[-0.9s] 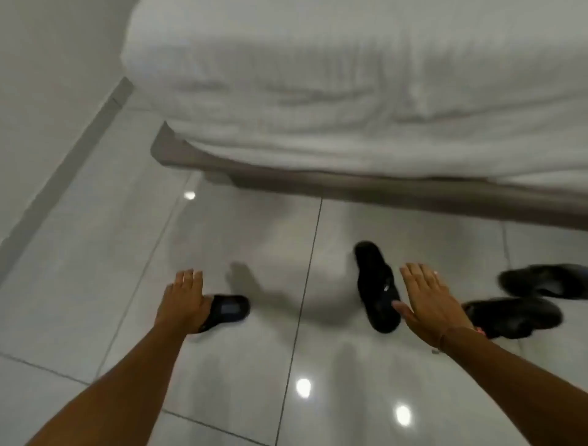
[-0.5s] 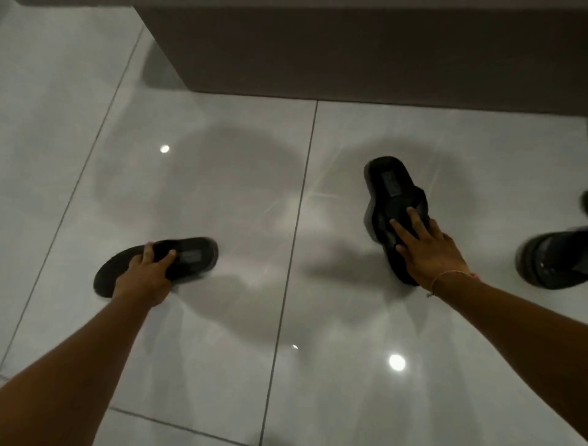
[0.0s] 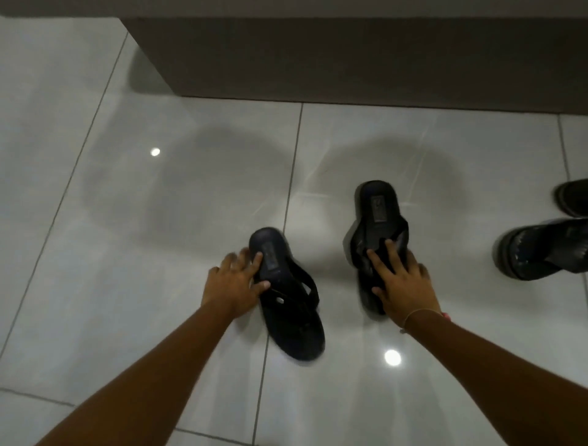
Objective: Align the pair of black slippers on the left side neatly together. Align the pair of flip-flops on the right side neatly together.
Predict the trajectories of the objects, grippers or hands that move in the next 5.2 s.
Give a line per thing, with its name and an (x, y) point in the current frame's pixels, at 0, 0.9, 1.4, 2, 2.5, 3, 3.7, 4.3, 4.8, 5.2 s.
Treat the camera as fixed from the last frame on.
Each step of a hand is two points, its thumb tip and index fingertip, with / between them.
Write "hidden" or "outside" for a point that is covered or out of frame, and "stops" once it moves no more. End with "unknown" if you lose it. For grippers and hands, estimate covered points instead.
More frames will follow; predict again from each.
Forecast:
black slipper: (288, 294) (360, 287) stops
black slipper: (379, 246) (354, 267) stops
speckled dark flip-flop: (575, 198) (575, 198) (540, 183) (397, 226) (430, 261) (447, 264) (480, 219) (476, 224) (558, 202) outside
speckled dark flip-flop: (554, 248) (528, 245) (515, 262) (543, 289) (494, 279) (505, 285) (522, 294) (530, 299) (544, 309) (544, 315)
left hand: (267, 282)/(258, 252) (501, 217)/(515, 191) (530, 216)/(561, 202) (455, 225)/(443, 205) (494, 262)/(500, 241) (480, 299)/(498, 252) (541, 291)/(555, 246) (513, 354)/(539, 331) (500, 351)/(525, 330) (505, 354)/(519, 330)
right hand: (373, 287)/(372, 249) (538, 262)/outside (546, 292)/(585, 267) (585, 337)/outside (543, 334)/(546, 275) (540, 342)/(567, 292) outside (521, 235)/(506, 210) outside/(580, 198) outside

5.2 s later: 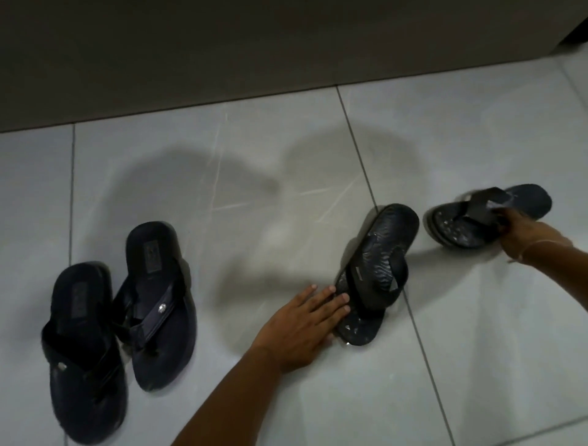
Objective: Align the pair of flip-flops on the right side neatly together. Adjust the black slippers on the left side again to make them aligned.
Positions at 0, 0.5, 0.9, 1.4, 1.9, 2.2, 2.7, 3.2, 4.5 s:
black slipper: (84, 352) (84, 352) (84, 352) (84, 352) (84, 352) (49, 364) outside outside hidden
black slipper: (157, 305) (157, 305) (157, 305) (157, 305) (157, 305) (147, 305) (62, 385) (35, 371) hidden
speckled dark flip-flop: (487, 216) (430, 275) (435, 278) (482, 259) (492, 266) hidden hidden hidden (505, 282)
speckled dark flip-flop: (377, 274) (366, 260) (361, 268) (421, 269) (420, 265) (420, 265) hidden hidden (418, 276)
left hand: (331, 334)/(341, 303) (345, 326)/(347, 295) (343, 287)/(351, 233) (421, 304)/(413, 239) (258, 333)/(236, 267) (71, 407)/(57, 321) outside outside (437, 320)/(433, 259)
right hand: (497, 229)/(490, 205) (442, 294)/(419, 260) (410, 333)/(425, 284) (497, 314)/(478, 266) (343, 341)/(350, 287) (167, 355)/(152, 292) outside/(41, 397) outside/(19, 381) (490, 318)/(476, 269)

